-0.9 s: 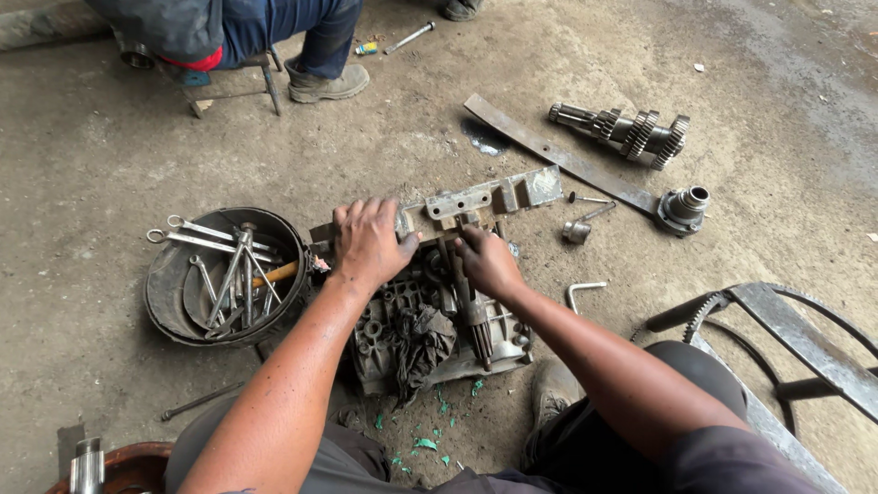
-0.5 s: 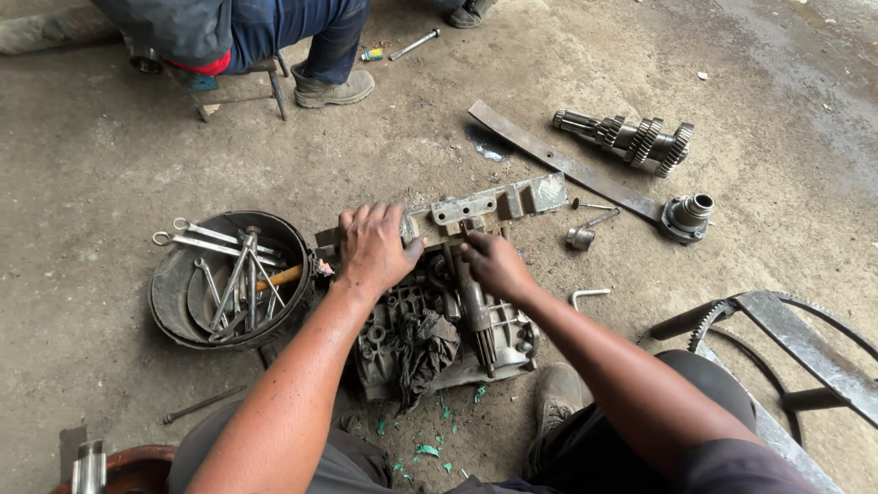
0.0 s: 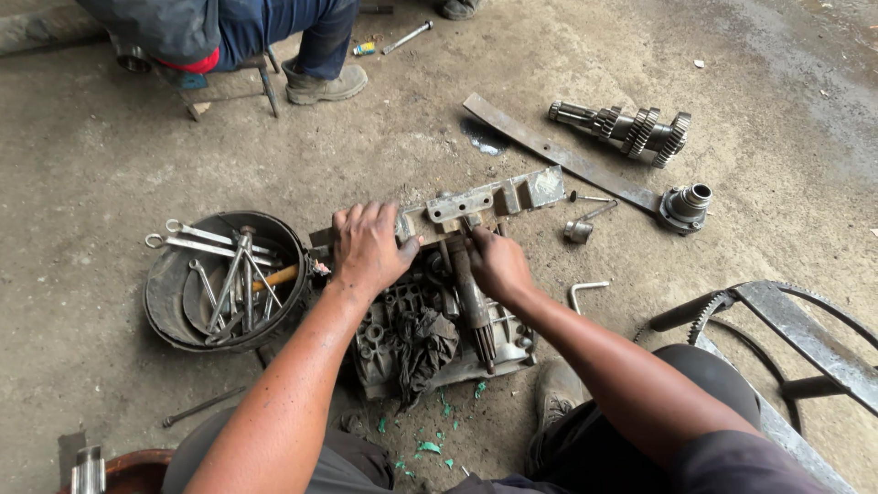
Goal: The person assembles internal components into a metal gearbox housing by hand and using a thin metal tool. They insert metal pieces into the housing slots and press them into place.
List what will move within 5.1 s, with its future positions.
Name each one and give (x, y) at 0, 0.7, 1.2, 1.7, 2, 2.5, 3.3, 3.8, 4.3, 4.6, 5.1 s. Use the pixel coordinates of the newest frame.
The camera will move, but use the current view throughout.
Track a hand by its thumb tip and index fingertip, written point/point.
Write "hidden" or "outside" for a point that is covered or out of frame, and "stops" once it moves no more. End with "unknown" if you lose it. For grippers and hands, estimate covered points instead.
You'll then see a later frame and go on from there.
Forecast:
thin metal tool: (466, 231) (464, 227) (464, 220) (451, 228) (450, 223) (456, 224) (463, 225) (464, 222) (446, 228) (449, 233) (468, 220)
left hand: (417, 243)/(391, 205) (416, 242)/(388, 200) (415, 242)/(388, 201) (431, 236)/(423, 207) (429, 219)/(431, 220) (393, 208)/(384, 199) (399, 218)/(381, 220) (399, 219)/(382, 215) stops
right hand: (470, 239)/(470, 240) (477, 238)/(478, 254) (468, 236)/(480, 248) (467, 228)/(476, 227) (470, 224)/(474, 220) (478, 236)/(475, 240) (475, 220)/(489, 235) (472, 211)/(488, 224) (467, 210)/(487, 226) (469, 210)/(483, 228) (479, 214)/(484, 224)

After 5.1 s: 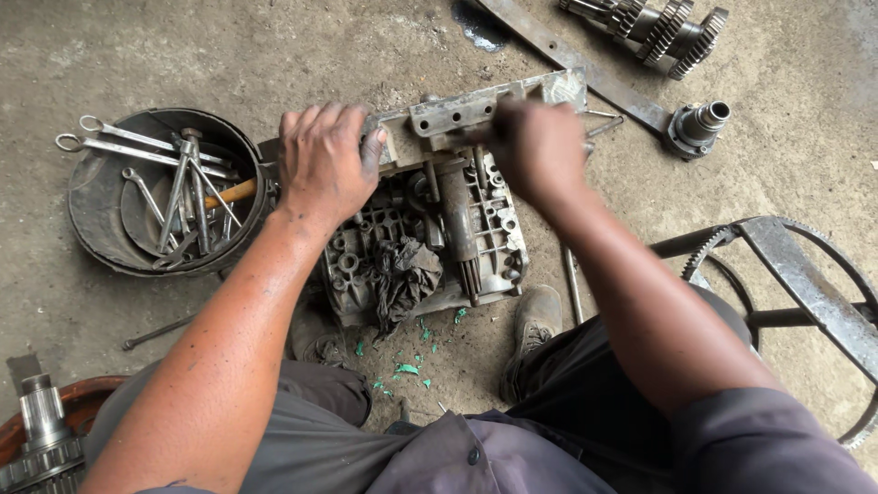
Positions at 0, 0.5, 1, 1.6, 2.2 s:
thin metal tool: (466, 137) (433, 146) hidden hidden hidden
right hand: (481, 129)/(486, 143) (459, 149)/(464, 144) (431, 198)/(414, 152) (423, 208)/(407, 167) (409, 191)/(399, 146)

